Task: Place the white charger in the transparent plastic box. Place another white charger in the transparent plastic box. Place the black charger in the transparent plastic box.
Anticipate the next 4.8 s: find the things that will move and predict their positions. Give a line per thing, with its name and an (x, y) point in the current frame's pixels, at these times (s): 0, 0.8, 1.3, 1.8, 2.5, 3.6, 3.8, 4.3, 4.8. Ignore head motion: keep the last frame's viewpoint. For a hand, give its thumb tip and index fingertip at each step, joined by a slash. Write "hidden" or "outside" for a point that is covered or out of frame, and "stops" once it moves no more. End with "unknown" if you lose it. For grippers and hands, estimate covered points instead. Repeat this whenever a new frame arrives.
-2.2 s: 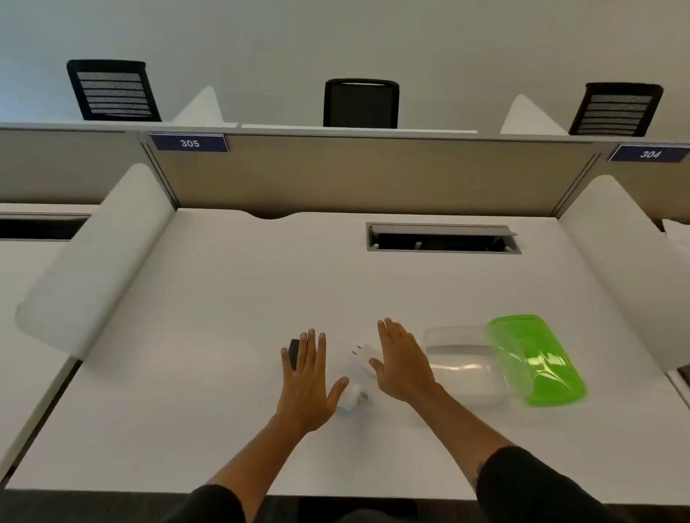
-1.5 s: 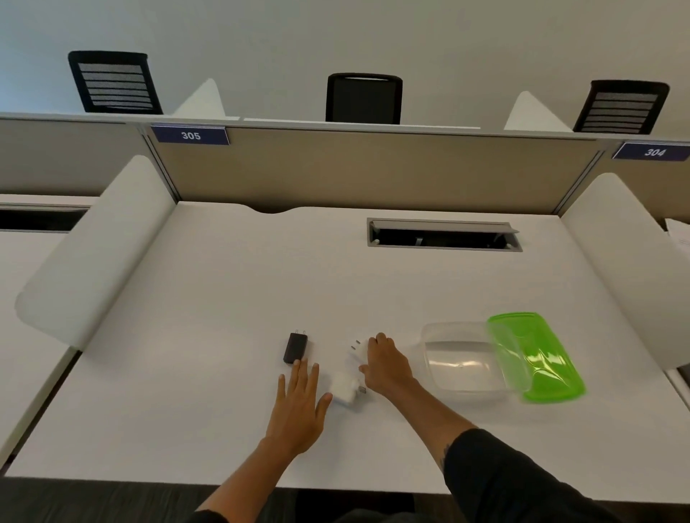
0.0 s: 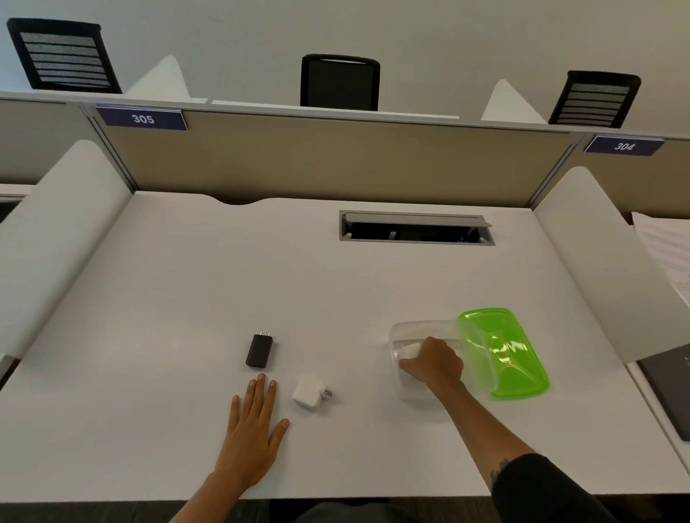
white charger: (310, 393) (310, 393) (303, 392) (368, 330) (444, 352) (452, 354) stops
black charger: (260, 350) (260, 350) (260, 350) (260, 350) (260, 350) (260, 350) (260, 350) (259, 357) (289, 346)
right hand: (403, 362)/(423, 355) (315, 377)/(330, 347) (301, 406)/(307, 378) (356, 342)/(372, 323) (440, 360)/(457, 346) (357, 317)/(356, 299) (303, 349)/(290, 323) (274, 356)/(256, 344) (300, 354)/(295, 337)

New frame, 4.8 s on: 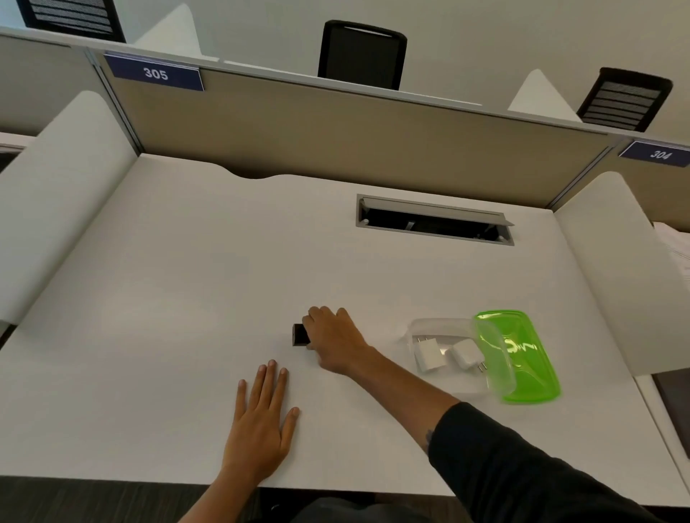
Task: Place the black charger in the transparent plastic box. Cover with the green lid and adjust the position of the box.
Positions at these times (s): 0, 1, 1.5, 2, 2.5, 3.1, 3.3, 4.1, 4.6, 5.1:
black charger: (303, 334) (452, 384) stops
green plastic lid: (517, 356) (517, 356) (517, 356) (517, 356) (521, 355) (524, 351) (528, 340) (518, 324) (477, 357) (473, 355)
left hand: (294, 410)/(280, 371) (292, 411)/(279, 372) (292, 411)/(279, 372) (301, 404)/(287, 372) (395, 396)/(389, 374) (413, 383)/(405, 366) (410, 381)/(404, 367) (426, 346)/(424, 330) (429, 365)/(422, 351) (428, 366)/(421, 352)
right hand: (314, 343)/(310, 325) (473, 361)/(460, 361) (470, 363)/(462, 369) (500, 338)/(496, 337) (516, 374)/(513, 370) (518, 391)/(518, 394) (526, 377)/(533, 379) (570, 300)/(564, 302) (512, 324)/(508, 334) (495, 327)/(498, 325)

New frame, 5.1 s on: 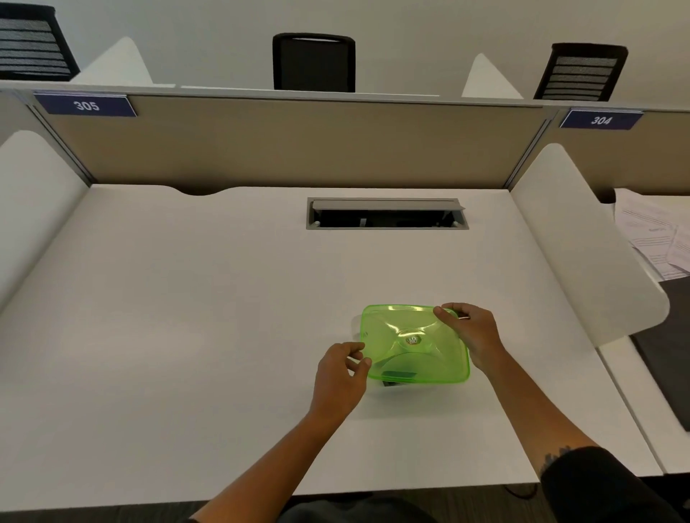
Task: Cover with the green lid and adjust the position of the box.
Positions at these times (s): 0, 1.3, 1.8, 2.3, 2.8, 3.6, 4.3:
left hand: (365, 359)/(359, 345) (354, 321)/(356, 322) (354, 317)/(353, 342) (351, 319)/(349, 346) (358, 322)/(342, 323) (371, 373)/(353, 366) (368, 372)/(352, 367)
right hand: (436, 312)/(442, 310) (431, 307)/(434, 309) (431, 307)/(435, 310) (428, 305)/(434, 309) (435, 310)/(438, 315) (449, 364)/(452, 369) (448, 362)/(452, 369)

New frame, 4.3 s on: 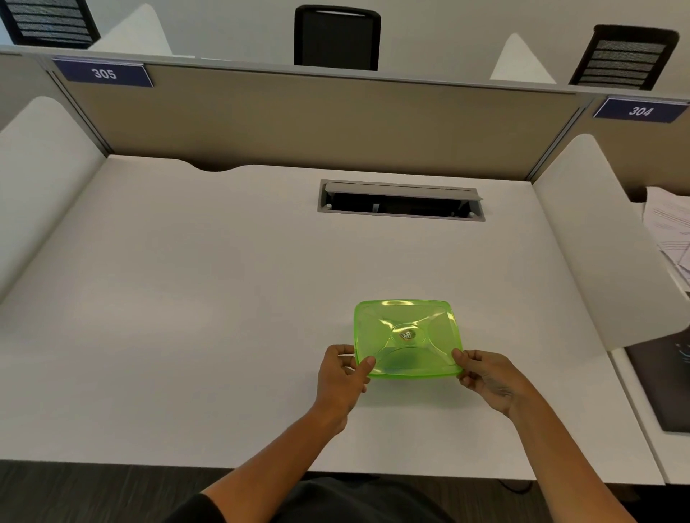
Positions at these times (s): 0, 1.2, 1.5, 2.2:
transparent plastic box: (408, 346) (348, 278) (325, 241) (314, 224)
green plastic lid: (408, 339) (348, 271) (325, 234) (314, 218)
left hand: (370, 358)/(355, 352) (311, 290)/(300, 282) (290, 250)/(280, 243) (280, 229)/(272, 227)
right hand: (452, 355)/(455, 362) (387, 294)/(394, 295) (360, 257)/(366, 257) (350, 234)/(356, 241)

